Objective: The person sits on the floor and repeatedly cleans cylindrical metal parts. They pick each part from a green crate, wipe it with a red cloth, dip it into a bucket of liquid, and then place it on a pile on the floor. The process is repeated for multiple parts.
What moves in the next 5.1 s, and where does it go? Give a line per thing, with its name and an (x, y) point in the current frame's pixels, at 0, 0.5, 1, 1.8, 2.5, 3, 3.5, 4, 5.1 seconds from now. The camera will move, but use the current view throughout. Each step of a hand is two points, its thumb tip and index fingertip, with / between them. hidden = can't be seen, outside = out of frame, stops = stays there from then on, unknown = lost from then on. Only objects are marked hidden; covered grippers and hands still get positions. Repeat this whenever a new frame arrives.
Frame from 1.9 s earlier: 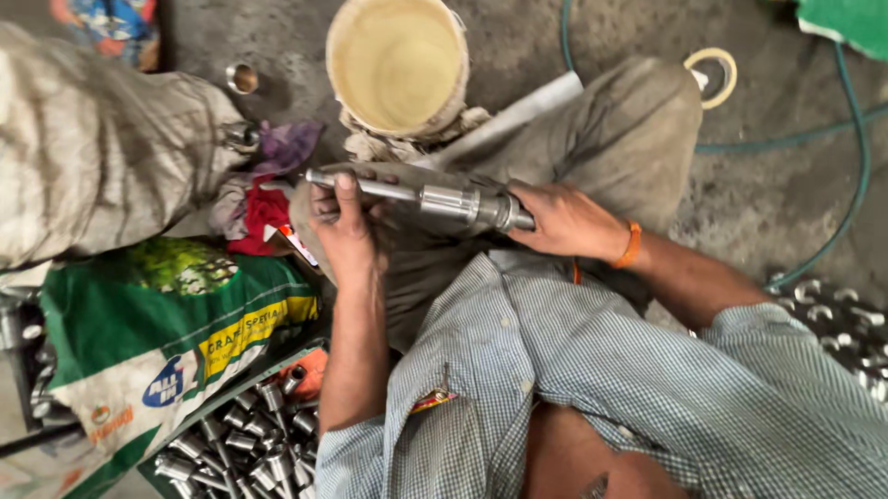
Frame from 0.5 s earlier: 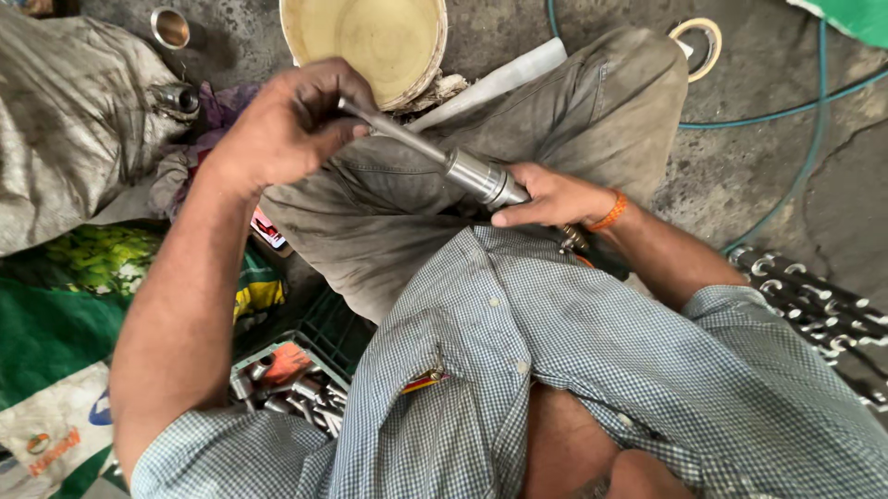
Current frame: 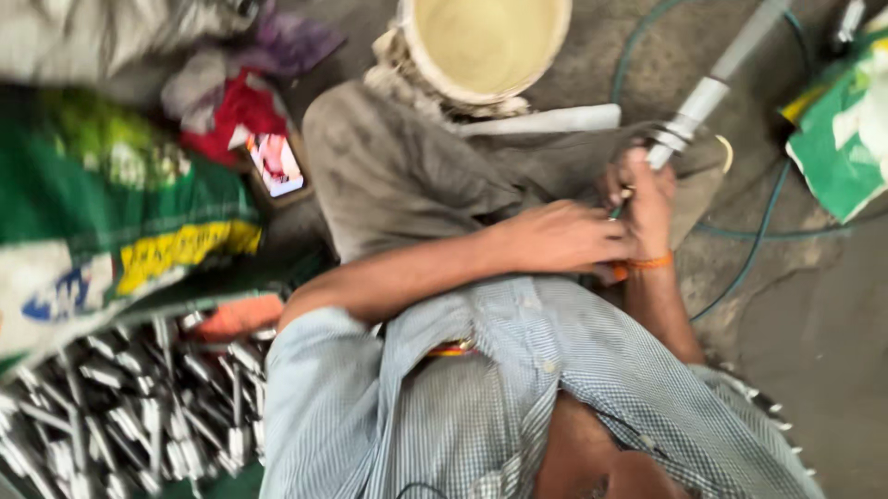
steel cylindrical part with long stem: (716, 83) (711, 105) (552, 119) (530, 95) (529, 86) (536, 69) (542, 59) (522, 43) (507, 35)
air hose with steel fitting and orange valve: (666, 146) (688, 184) (567, 193) (555, 159) (559, 155) (587, 123) (608, 100) (585, 77) (564, 66)
left hand: (596, 287)/(619, 255) (639, 192)/(639, 169) (576, 140)/(580, 174) (553, 109)/(575, 141) (542, 96)/(584, 132) (556, 94)/(595, 104) (573, 104)/(600, 94) (582, 132)/(602, 140) (578, 118)/(602, 133)
right hand: (633, 156)/(631, 159) (661, 198)/(658, 213) (590, 205)/(588, 191) (555, 212)/(563, 164) (557, 212)/(571, 150) (638, 151)/(607, 119) (689, 112)/(607, 106) (660, 78)/(595, 81) (620, 60)/(585, 63)

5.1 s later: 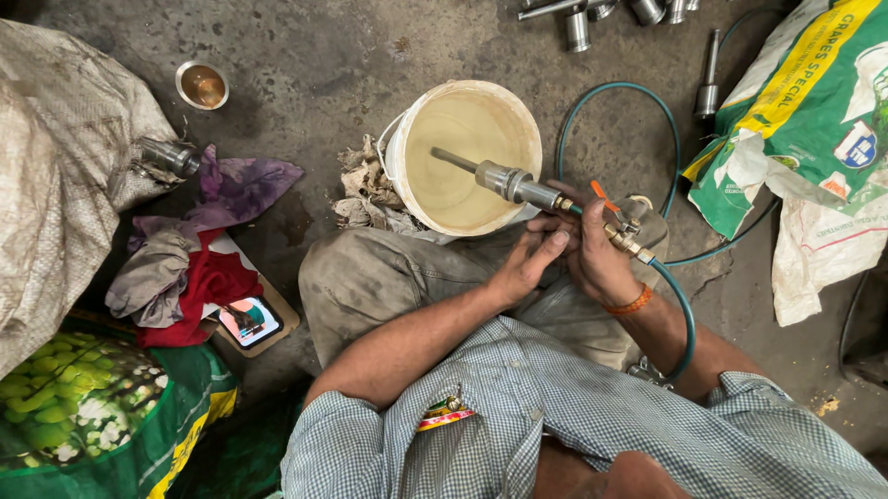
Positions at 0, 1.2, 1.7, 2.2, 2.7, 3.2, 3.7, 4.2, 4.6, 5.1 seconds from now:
steel cylindrical part with long stem: (483, 172) (498, 182) (530, 211) (560, 207) (549, 226) (524, 233) (561, 221) outside hidden hidden
air hose with steel fitting and orange valve: (541, 197) (531, 245) (552, 283) (566, 256) (560, 275) (539, 282) (547, 268) (522, 241) (526, 238) (578, 227)
left hand: (560, 237)/(577, 240) (497, 184)/(529, 205) (549, 249)/(571, 252) (608, 232)/(590, 219) (585, 254)/(547, 179) (568, 262)/(535, 183) (598, 175)/(590, 158) outside outside outside
right hand: (600, 204)/(553, 186) (537, 301)/(561, 268) (584, 314)/(558, 286) (543, 275)/(550, 272) (541, 290)/(547, 275) (524, 299)/(526, 270) (530, 288)/(530, 264) (510, 263)/(509, 252) (515, 259)/(515, 250) (560, 242)/(573, 252)

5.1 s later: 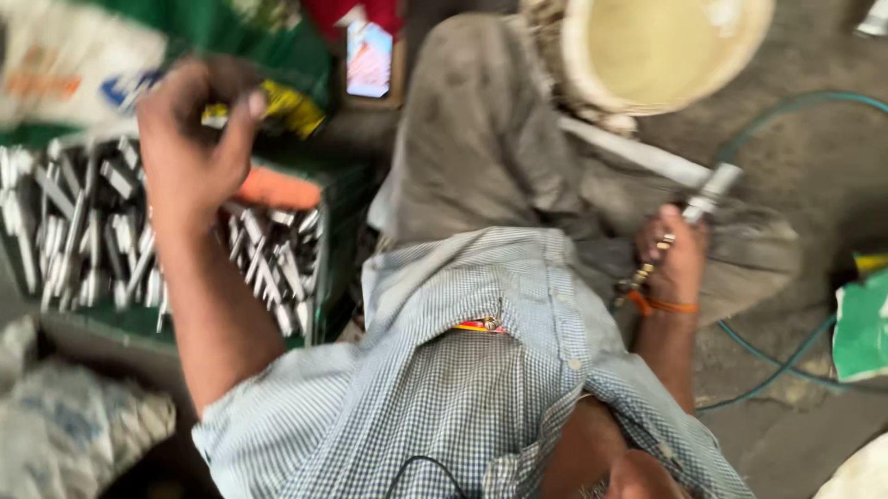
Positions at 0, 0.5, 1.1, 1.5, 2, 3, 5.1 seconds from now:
steel cylindrical part with long stem: hidden hidden hidden hidden (567, 49) (648, 136) (694, 191)
air hose with steel fitting and orange valve: (699, 205) (708, 201) (678, 211) (677, 201) (649, 209) (635, 201) (651, 244)
left hand: (254, 102)/(245, 96) (200, 187)/(164, 178) (221, 179)/(199, 173) (281, 131)/(256, 129) (519, 42)/(562, 38) (669, 187)/(678, 185) unknown
right hand: (667, 208)/(672, 228) (685, 199)/(683, 220) (647, 211)/(655, 224) (653, 202)/(650, 208) (618, 214)/(624, 216) (605, 212)/(628, 194) (618, 245)/(630, 234)

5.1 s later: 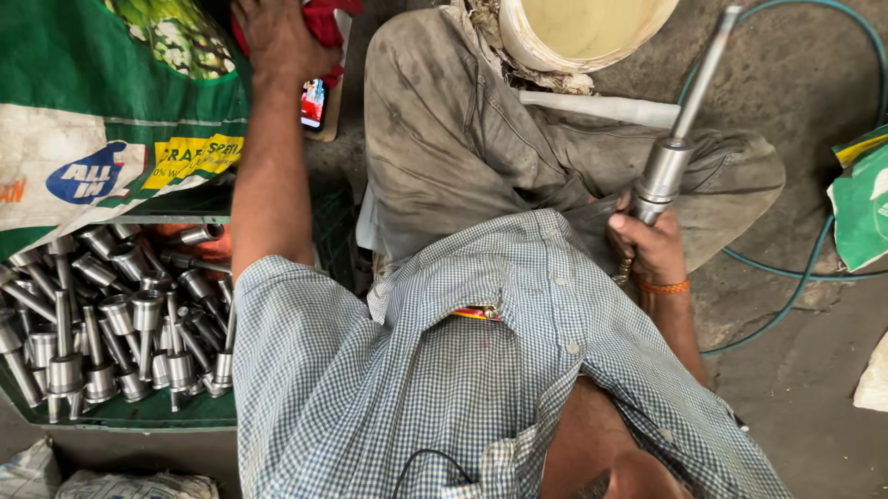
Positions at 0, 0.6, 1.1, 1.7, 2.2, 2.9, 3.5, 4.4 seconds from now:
steel cylindrical part with long stem: (674, 147) (611, 95) (624, 117) (716, 102) (809, 123) (696, 119) (622, 92) (616, 57)
air hose with steel fitting and orange valve: (645, 211) (600, 157) (606, 174) (664, 162) (728, 161) (655, 185) (623, 166) (629, 134)
right hand: (613, 220)/(621, 206) (574, 170)/(590, 167) (583, 195)/(584, 162) (635, 176)/(631, 170) (709, 147)/(699, 156) (633, 209)/(632, 188) (602, 228)/(636, 183) (610, 200)/(640, 138)

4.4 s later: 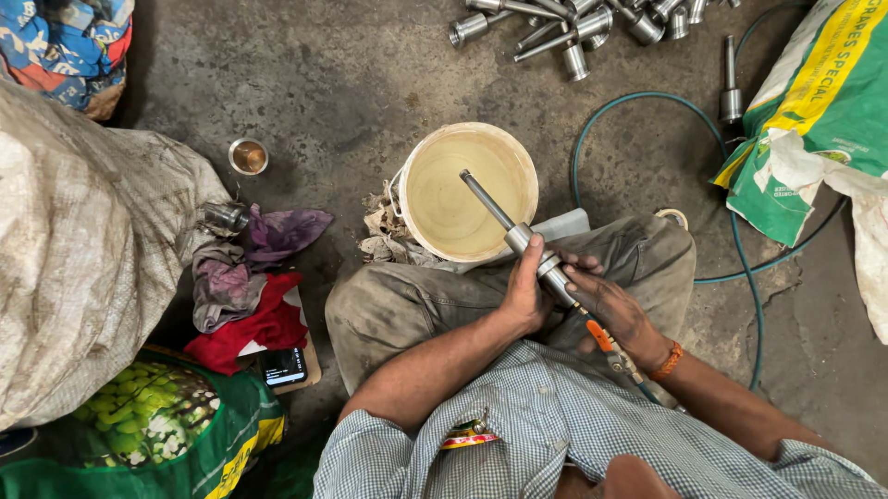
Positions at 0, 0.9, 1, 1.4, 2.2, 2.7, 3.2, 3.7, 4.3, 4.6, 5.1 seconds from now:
steel cylindrical part with long stem: (515, 233) (514, 206) (514, 205) (505, 197) (484, 186) (477, 180) (487, 185) (520, 217) (625, 316) (569, 256) (570, 266)
air hose with steel fitting and orange valve: (558, 283) (579, 240) (579, 237) (573, 221) (544, 201) (533, 194) (544, 204) (557, 270) (600, 337) (576, 295) (575, 306)
left hand: (531, 238)/(566, 258) (542, 233)/(572, 221) (547, 234)/(574, 225) (549, 236)/(562, 224) (533, 228)/(548, 202) (523, 219)/(540, 194) (501, 212)/(542, 221) (515, 203)/(538, 221) (705, 399)/(708, 352) (612, 256)/(594, 251) (621, 292)/(598, 220)
right hand: (576, 345)/(569, 287) (649, 266)/(591, 231) (652, 255)/(592, 226) (655, 227)/(569, 227) (617, 195)/(564, 196) (598, 186)/(552, 188) (615, 218)/(563, 206) (586, 317)/(607, 292) (622, 360)/(572, 356) (566, 313)/(566, 288) (560, 322)/(560, 297)

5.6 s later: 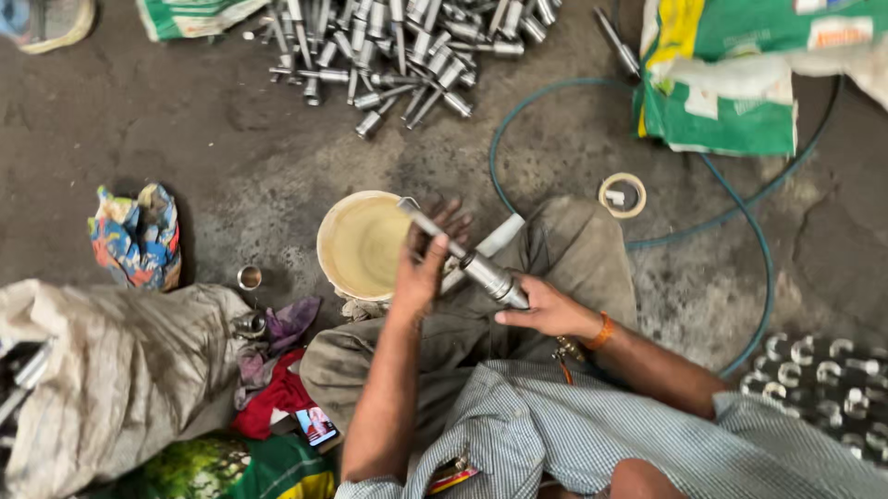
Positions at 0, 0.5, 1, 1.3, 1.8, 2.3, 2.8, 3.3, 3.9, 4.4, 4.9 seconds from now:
steel cylindrical part with long stem: (469, 259) (475, 227) (461, 129) hidden hidden hidden hidden hidden hidden hidden hidden
steel cylindrical part with long stem: hidden hidden hidden hidden hidden hidden hidden outside (419, 361) (443, 348) (444, 349)
air hose with steel fitting and orange valve: (511, 294) (506, 270) (504, 247) (499, 244) (522, 233) (537, 200) (534, 203) (513, 252) (505, 348) stops
left hand: (452, 241)/(436, 203) (454, 153)/(452, 177) (472, 89)/(456, 102) outside (346, 311)/(334, 290) outside outside outside (393, 381)/(402, 353) (398, 359)/(389, 329) (376, 365)/(374, 345)
right hand: (500, 319)/(494, 287) (487, 285)/(486, 251) (489, 260)/(504, 230) (490, 262)/(503, 237) (501, 251)/(514, 247) (528, 205)/(541, 221) (524, 214)/(538, 222) (510, 277)/(504, 261) (505, 371)/(498, 336) (505, 383)/(497, 360) (501, 384)/(493, 365)

